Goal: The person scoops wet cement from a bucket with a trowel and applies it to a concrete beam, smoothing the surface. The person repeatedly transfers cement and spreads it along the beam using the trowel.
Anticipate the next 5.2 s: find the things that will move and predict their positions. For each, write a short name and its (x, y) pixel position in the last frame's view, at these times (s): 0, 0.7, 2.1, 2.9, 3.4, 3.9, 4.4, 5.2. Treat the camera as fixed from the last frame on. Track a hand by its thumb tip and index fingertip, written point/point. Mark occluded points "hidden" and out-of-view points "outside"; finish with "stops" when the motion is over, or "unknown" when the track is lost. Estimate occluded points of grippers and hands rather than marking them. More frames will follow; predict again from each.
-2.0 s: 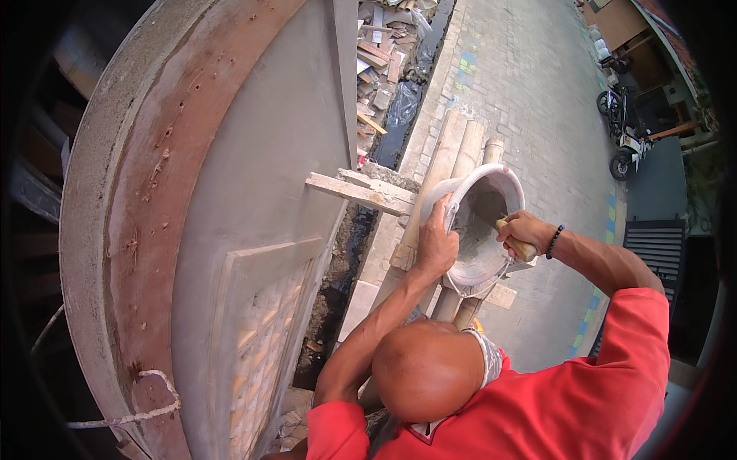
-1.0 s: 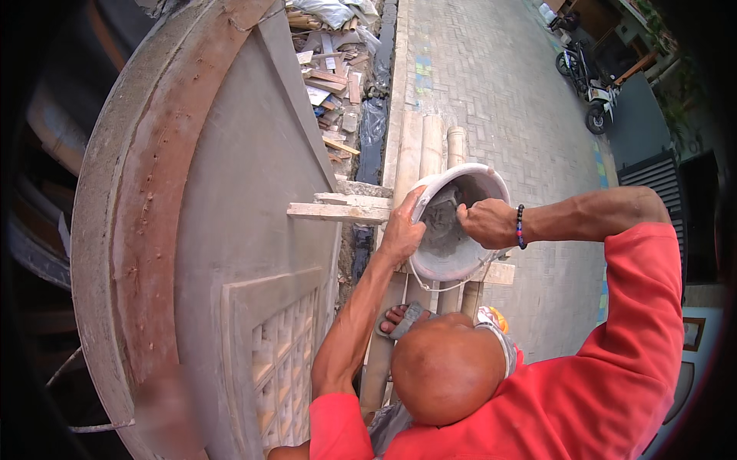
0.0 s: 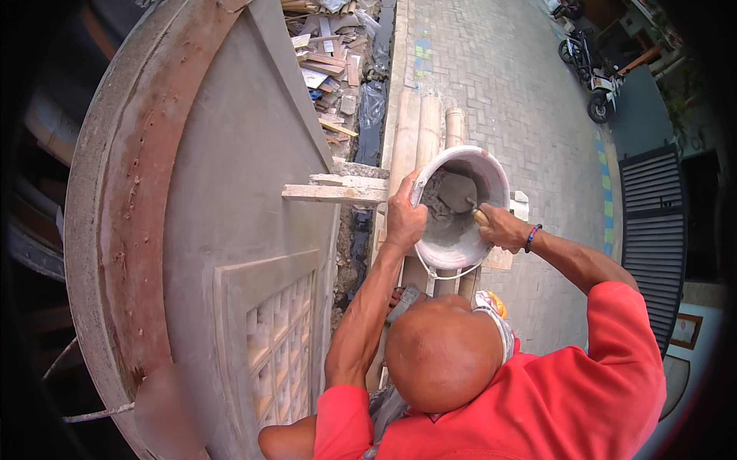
white plastic cement bucket: (458, 208) (452, 205) (463, 210) (451, 186) (452, 196) (431, 205) (426, 190) (435, 199)
wooden-handled metal trowel: (469, 202) (473, 204) (451, 211) (478, 171) (484, 201) (446, 235) (461, 185) (444, 216)
left hand: (416, 204)/(420, 169) (407, 201)/(407, 166) (420, 206)/(425, 168) (437, 183)/(439, 145) (440, 210)/(454, 174) (388, 226)/(389, 192) (385, 210)/(376, 177) (393, 215)/(393, 181)
right hand: (483, 232)/(484, 224) (498, 230)/(492, 219) (471, 221)/(458, 201) (490, 183)/(491, 175) (482, 219)/(490, 211) (448, 241)/(451, 248) (469, 215)/(475, 212) (454, 238)/(456, 236)

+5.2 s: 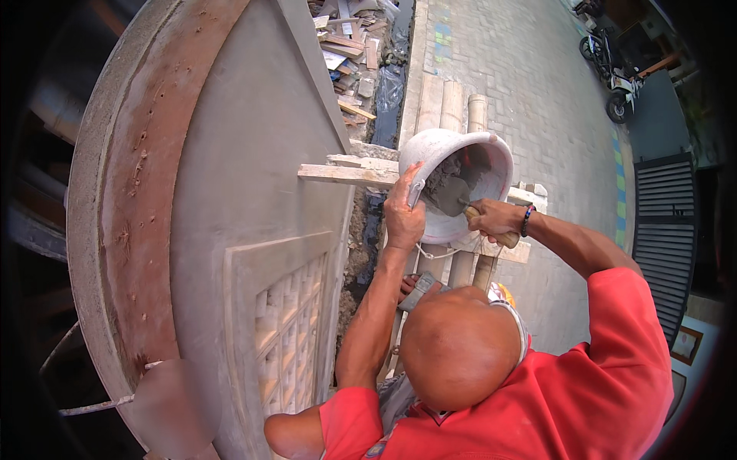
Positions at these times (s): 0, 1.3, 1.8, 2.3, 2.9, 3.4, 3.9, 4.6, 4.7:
white plastic cement bucket: (456, 186) (450, 175) (447, 173) (453, 173) (452, 177) (464, 180) (460, 186) (457, 179) (459, 179)
wooden-handled metal trowel: (463, 204) (470, 176) (489, 171) (472, 181) (455, 193) (491, 165) (481, 201) (478, 171) (480, 169)
left hand: (412, 200)/(413, 164) (404, 191)/(397, 157) (402, 189)/(395, 154) (410, 186)/(404, 153) (408, 191)/(403, 157) (442, 194)/(450, 153) (431, 205)/(438, 168) (420, 190)/(421, 151) (421, 190)/(422, 151)
right hand: (472, 227)/(474, 225) (483, 204)/(482, 190) (492, 199)/(496, 184) (481, 199)/(483, 185) (466, 214)/(467, 199) (498, 189)/(501, 184) (487, 216)/(490, 218) (495, 204)/(497, 198) (494, 200)/(496, 195)

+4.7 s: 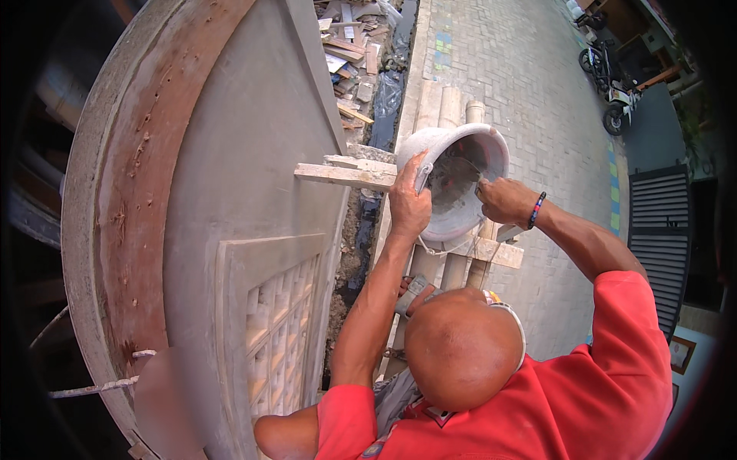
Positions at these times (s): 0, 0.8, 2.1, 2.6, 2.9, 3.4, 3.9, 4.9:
white plastic cement bucket: (455, 182) (448, 174) (451, 167) (441, 167) (452, 169) (461, 168) (438, 164) (456, 162)
wooden-handled metal trowel: (476, 172) (457, 180) (452, 184) (452, 177) (467, 170) (461, 183) (460, 159) (470, 169)
left hand: (417, 192)/(419, 152) (402, 179)/(403, 143) (396, 170)/(395, 138) (393, 174)/(392, 140) (403, 176)/(403, 142) (413, 174)/(412, 140) (391, 176)/(386, 143) (417, 164)/(413, 133)
right hand: (489, 204)/(491, 199) (483, 201)/(483, 196) (482, 199)/(481, 194) (483, 199)/(483, 195) (491, 193)/(491, 191) (479, 200)/(478, 195) (482, 185)/(481, 182) (505, 186)/(503, 186)

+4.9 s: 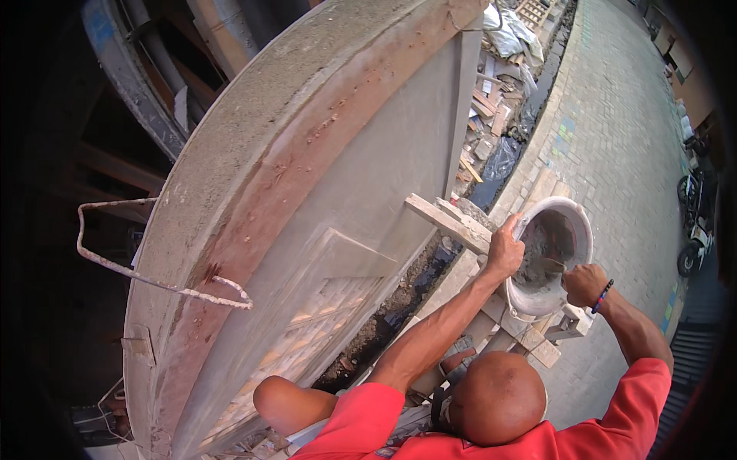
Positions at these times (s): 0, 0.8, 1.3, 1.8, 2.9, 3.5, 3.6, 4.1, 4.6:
white plastic cement bucket: (547, 255) (544, 275) hidden hidden (558, 269) (549, 249) (563, 249) (557, 255) (557, 255)
wooden-handled metal trowel: (555, 267) (545, 311) hidden hidden (579, 266) stops
rectangular plastering float: (139, 345) (139, 345) (143, 346) (374, 306) (616, 271) (596, 235) (598, 234) (602, 228) (598, 247)
left hand: (516, 244)/(523, 216) (534, 246)/(514, 204) (522, 258)/(500, 217) (517, 274)/(494, 229) (521, 250)/(525, 220) (519, 218)/(526, 188) (526, 222)/(530, 192) (535, 250)/(541, 230) (543, 250)/(548, 229)
right hand: (576, 293)/(574, 292) (549, 274)/(537, 257) (147, 344)/(132, 327) (460, 312)/(456, 270) (626, 281)/(624, 269) (609, 249)/(606, 235) (611, 246)/(609, 232) (615, 241)/(617, 229) (605, 254)/(595, 242)

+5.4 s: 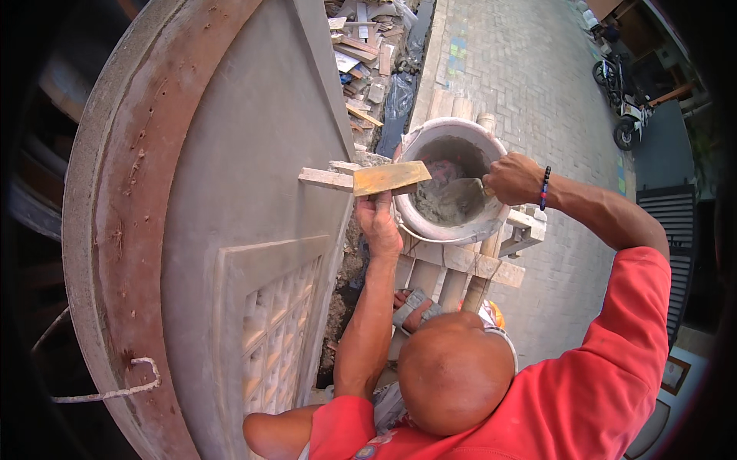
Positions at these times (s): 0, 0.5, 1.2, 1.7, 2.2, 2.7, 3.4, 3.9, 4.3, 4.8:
wooden-handled metal trowel: (474, 191) (477, 203) (493, 196) (496, 154) (454, 204) (470, 210) (446, 222) (469, 190) stops
rectangular plastering float: (390, 178) (404, 181) (374, 182) (419, 199) (424, 221) (383, 221) (371, 220) (388, 200) (381, 189) (356, 170)
left hand: (389, 183)/(380, 169) (403, 185)/(392, 175) (370, 190)/(352, 172) (385, 191)/(409, 169) (376, 212)/(420, 178) (310, 229)/(359, 188) (315, 215)/(362, 181) (362, 204)/(379, 160) (350, 206)/(357, 151) (322, 183)/(335, 142)
right hand: (501, 190)/(503, 191) (495, 200)/(504, 197) (528, 198)/(528, 198) (499, 223)/(499, 193) (453, 225)/(456, 195) (459, 229)/(462, 197) (507, 219)/(493, 236) (496, 207)/(496, 198) (444, 195)/(427, 194) (396, 167)/(350, 174)

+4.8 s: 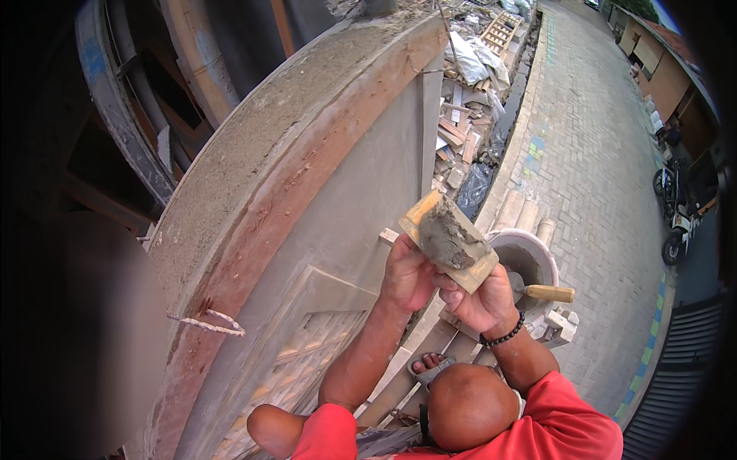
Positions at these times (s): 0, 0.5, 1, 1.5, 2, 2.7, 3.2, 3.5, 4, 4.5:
rectangular plastering float: (449, 242) (482, 137) (417, 50) (408, 39) (382, 56) (351, 90) (394, 41) (406, 53) (429, 80) (392, 51)
left hand: (425, 243)/(438, 217) (364, 187)/(327, 149) (248, 149)/(218, 145) (259, 156)/(232, 153) (265, 158)/(235, 156) (265, 161)/(235, 158) (265, 163)/(234, 158) (265, 162)/(234, 157) (268, 162)/(237, 158) (271, 155)/(240, 155)
right hand: (476, 247)/(445, 243) (496, 152)/(470, 135) (429, 47)/(420, 45) (415, 44)/(421, 27) (399, 62)/(391, 43) (371, 103)/(361, 76) (414, 54)/(403, 29) (418, 59)/(417, 41) (438, 81)/(449, 70) (405, 49)/(404, 41)

